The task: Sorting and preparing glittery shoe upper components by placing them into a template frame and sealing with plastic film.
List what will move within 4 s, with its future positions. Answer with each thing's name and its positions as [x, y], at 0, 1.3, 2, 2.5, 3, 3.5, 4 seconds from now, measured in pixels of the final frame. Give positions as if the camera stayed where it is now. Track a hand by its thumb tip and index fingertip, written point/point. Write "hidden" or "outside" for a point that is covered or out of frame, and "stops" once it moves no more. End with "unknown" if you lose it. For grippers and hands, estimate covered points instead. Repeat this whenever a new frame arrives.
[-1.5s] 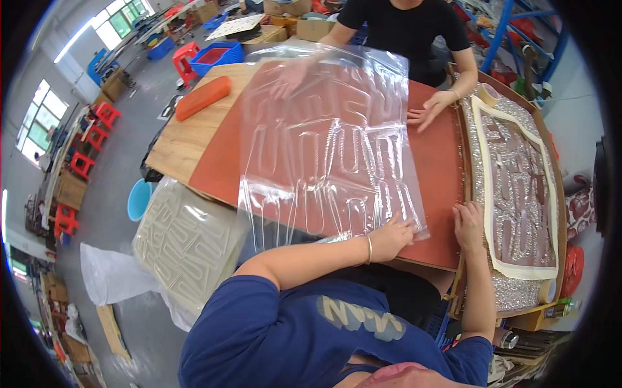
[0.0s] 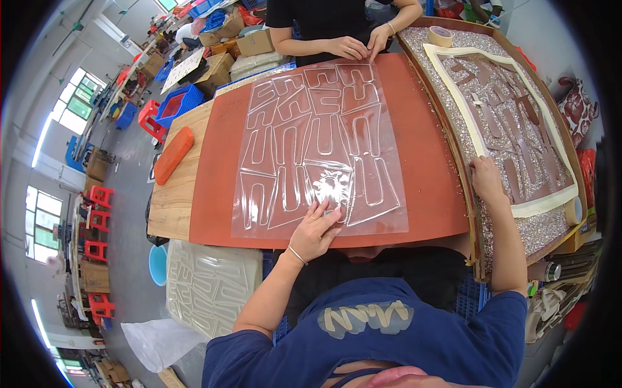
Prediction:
left hand: [338, 230]/[338, 215] [335, 224]/[327, 202] [339, 224]/[329, 196] [338, 223]/[328, 195] [339, 223]/[328, 196] [342, 225]/[332, 198] [343, 225]/[334, 197]
right hand: [476, 167]/[475, 167] [475, 167]/[475, 168] [477, 168]/[475, 167] [476, 169]/[474, 165] [477, 171]/[474, 166] [450, 135]/[447, 126] [352, 115]/[359, 100]

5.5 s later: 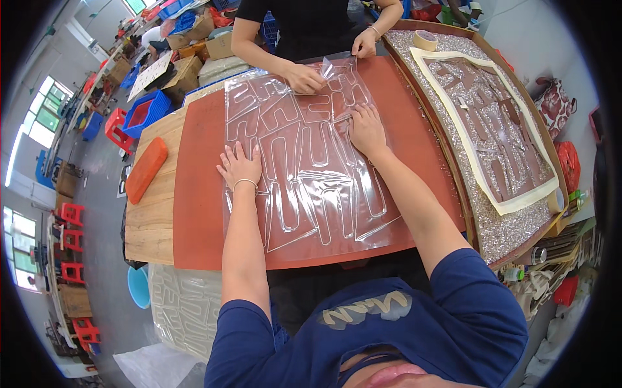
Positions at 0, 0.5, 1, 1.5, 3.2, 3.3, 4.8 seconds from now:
thin transparent plastic film: [309, 160] [309, 160] [297, 155] [308, 160] [309, 168] [309, 167] [304, 166]
left hand: [256, 148]/[236, 143] [256, 150]/[236, 146] [257, 134]/[245, 126] [273, 97]/[264, 84] [260, 109]/[260, 105] [259, 109]/[259, 105] [232, 100]/[234, 97]
right hand: [351, 122]/[352, 109] [300, 110]/[288, 90] [300, 82]/[296, 67] [312, 116]/[306, 102] [329, 146]/[321, 133] [329, 146]/[321, 133] [330, 151]/[321, 139]

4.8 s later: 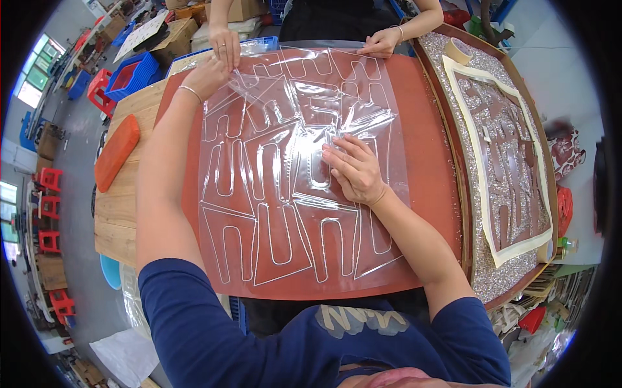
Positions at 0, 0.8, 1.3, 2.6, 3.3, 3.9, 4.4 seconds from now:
thin transparent plastic film: [299, 177] [302, 178] [306, 181] [273, 262] [282, 308] [311, 301] [296, 340]
left hand: [221, 78]/[224, 74] [226, 88]/[226, 82] [220, 96]/[220, 92] [177, 259]/[177, 258] [189, 316]/[170, 315] [336, 362]/[340, 353] outside/[240, 384]
right hand: [335, 169]/[327, 153] [336, 165]/[327, 149] [336, 173]/[329, 161] [333, 334]/[319, 331] [352, 362]/[338, 361] [384, 231]/[388, 197] [365, 269]/[365, 257]

